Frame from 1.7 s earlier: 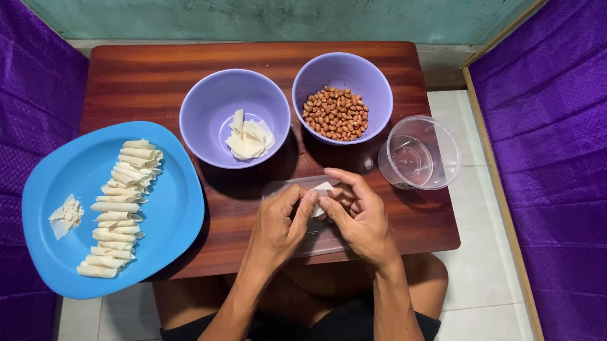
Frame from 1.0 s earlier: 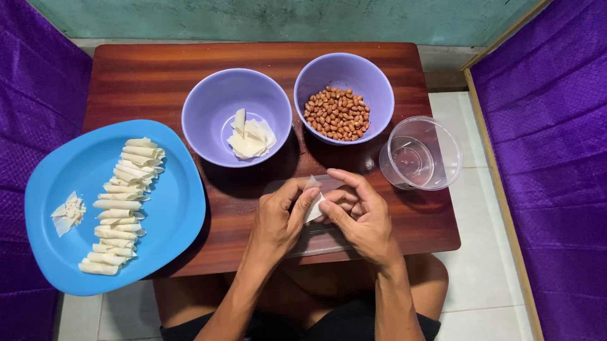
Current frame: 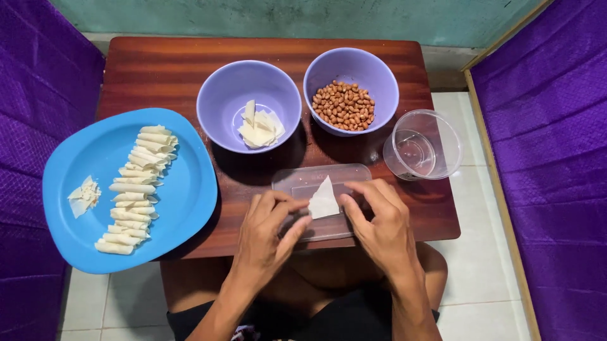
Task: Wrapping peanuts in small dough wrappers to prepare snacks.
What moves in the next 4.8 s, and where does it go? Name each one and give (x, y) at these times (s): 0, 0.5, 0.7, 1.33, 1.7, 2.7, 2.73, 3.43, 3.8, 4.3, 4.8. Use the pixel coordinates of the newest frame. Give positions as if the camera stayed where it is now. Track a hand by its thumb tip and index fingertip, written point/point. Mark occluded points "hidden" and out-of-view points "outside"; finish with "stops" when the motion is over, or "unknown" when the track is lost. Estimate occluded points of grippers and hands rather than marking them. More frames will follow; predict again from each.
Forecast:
left hand: (308, 221)/(306, 203) (307, 219)/(304, 201) (308, 219)/(304, 201) (298, 212)/(296, 201) (261, 146)/(257, 133) (315, 115)/(323, 106) (314, 115)/(322, 106) (315, 212)/(315, 201) (315, 216)/(314, 208) (314, 212)/(314, 211) (315, 211)/(313, 211)
right hand: (344, 201)/(348, 185) (331, 207)/(329, 198) (333, 209)/(331, 202) (332, 205)/(328, 204) (348, 160)/(345, 142) (340, 106)/(340, 109) (341, 104)/(341, 106) (334, 196)/(330, 194) (322, 207)/(318, 204) (325, 205)/(319, 201) (321, 210)/(316, 205)

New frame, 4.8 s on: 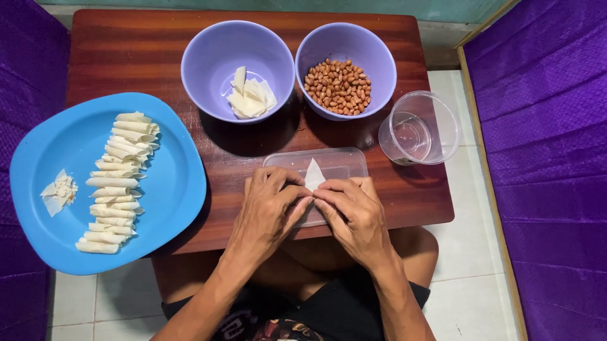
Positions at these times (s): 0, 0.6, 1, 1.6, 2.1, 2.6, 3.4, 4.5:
left hand: (310, 199)/(308, 200) (312, 201)/(314, 194) (312, 202)/(313, 196) (312, 198)/(309, 196) (313, 195)/(311, 190) (313, 193)/(309, 188) (310, 188)/(305, 185) (310, 188)/(306, 172)
right hand: (317, 199)/(312, 193) (317, 195)/(315, 194) (316, 193)/(316, 194) (317, 198)/(315, 193) (316, 192)/(314, 191) (317, 187)/(315, 188) (315, 187)/(313, 186) (313, 179)/(310, 177)

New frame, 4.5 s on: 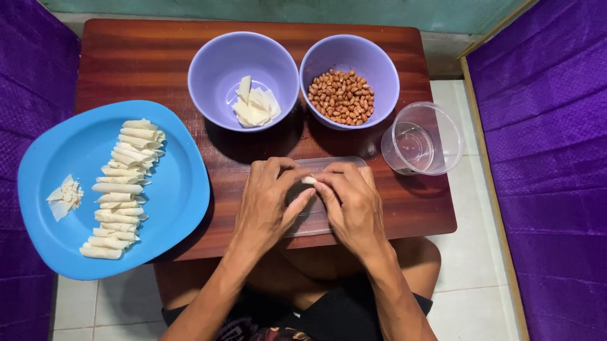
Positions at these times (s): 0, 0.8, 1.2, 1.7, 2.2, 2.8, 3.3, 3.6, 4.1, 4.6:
small white dough wrapper: (309, 180) (299, 186) (295, 179) (294, 176) (296, 179) (292, 194) (294, 192) (292, 189) (300, 190) (308, 190)
left hand: (313, 193)/(309, 176) (294, 188)/(302, 178) (296, 187)/(295, 180) (299, 186)/(292, 182) (300, 187)/(295, 184) (307, 204)/(288, 191) (304, 205)/(301, 189) (299, 198)/(297, 181) (298, 195)/(298, 189) (306, 201)/(308, 194)
right hand: (316, 183)/(313, 182) (305, 183)/(300, 189) (302, 193)/(303, 174) (303, 183)/(299, 180) (303, 187)/(300, 184) (306, 196)/(291, 195) (302, 197)/(292, 204) (298, 196)/(290, 205) (298, 194)/(288, 202) (308, 190)/(293, 193)

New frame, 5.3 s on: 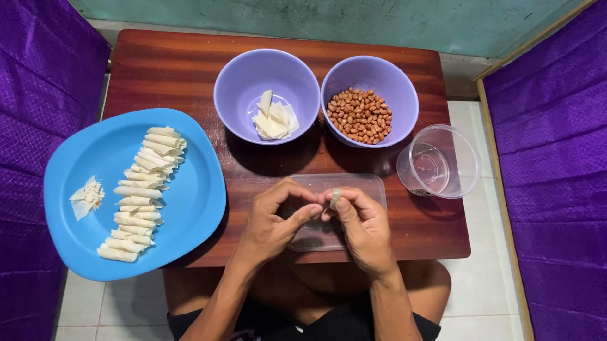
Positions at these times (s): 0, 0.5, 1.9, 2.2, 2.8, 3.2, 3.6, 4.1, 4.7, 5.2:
small white dough wrapper: (335, 198) hidden (327, 203) (329, 197) (319, 201) (312, 204) (263, 207) (156, 190) (158, 182) (162, 178)
left hand: (322, 208)/(321, 200) (314, 199)/(318, 191) (324, 214)/(328, 205) (323, 212)/(323, 188) (314, 203)/(315, 196) (309, 201)/(310, 193) (172, 229)/(172, 215) (125, 184)/(131, 170) (139, 180)/(149, 174) (136, 182)/(145, 174)
right hand: (338, 198)/(324, 198) (317, 205)/(311, 201) (329, 203)/(320, 198) (331, 199)/(323, 195) (315, 209)/(309, 205) (314, 209)/(308, 206) (268, 215)/(264, 209) (159, 178)/(172, 182) (164, 167)/(176, 176) (171, 179)/(178, 181)

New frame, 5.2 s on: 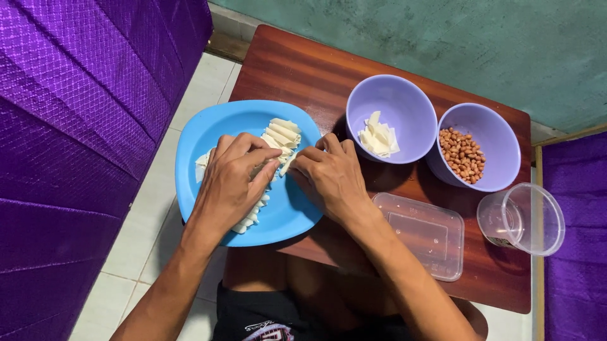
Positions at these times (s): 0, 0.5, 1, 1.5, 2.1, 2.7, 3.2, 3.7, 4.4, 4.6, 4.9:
small white dough wrapper: (287, 164) (284, 163) (287, 164) (285, 167) (287, 170) (289, 170) (383, 213) (413, 231) (419, 243) (418, 250) (417, 250)
left hand: (275, 162)/(279, 156) (276, 164)/(280, 155) (277, 161)/(280, 153) (275, 162)/(281, 152) (272, 160)/(277, 151) (276, 166)/(282, 153) (387, 226)/(392, 208) (413, 239)/(408, 229) (421, 255)/(422, 238) (420, 263)/(423, 244) (423, 262)/(431, 253)
right hand: (294, 166)/(301, 170) (289, 163)/(293, 167) (293, 171)/(295, 171) (294, 164)/(297, 170) (297, 155)/(302, 166) (305, 164)/(303, 168) (380, 220)/(375, 217) (412, 236)/(401, 237) (421, 257)/(413, 248) (425, 263)/(410, 250) (419, 258)/(405, 256)

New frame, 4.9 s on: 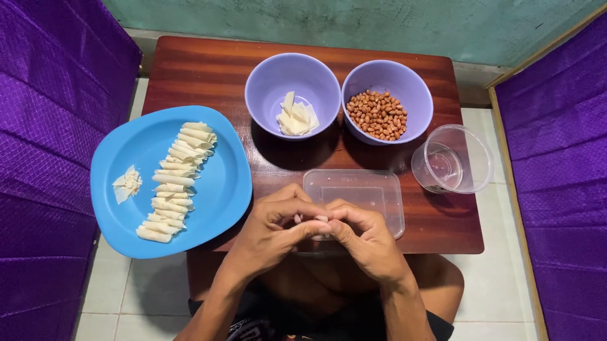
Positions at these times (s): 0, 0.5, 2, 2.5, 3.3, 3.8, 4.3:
small white dough wrapper: (322, 219) (308, 223) (270, 221) (253, 206) (207, 202) (184, 220) (188, 209)
left hand: (327, 229)/(331, 218) (309, 233)/(313, 223) (256, 236)/(256, 224) (249, 223)/(241, 213) (148, 219)/(154, 200) (153, 213)/(153, 198) (158, 211)/(157, 194)
right hand: (327, 226)/(317, 228) (315, 226)/(307, 234) (273, 232)/(275, 205) (261, 219)/(248, 210) (215, 211)/(208, 203) (202, 221)/(196, 224) (207, 215)/(205, 213)

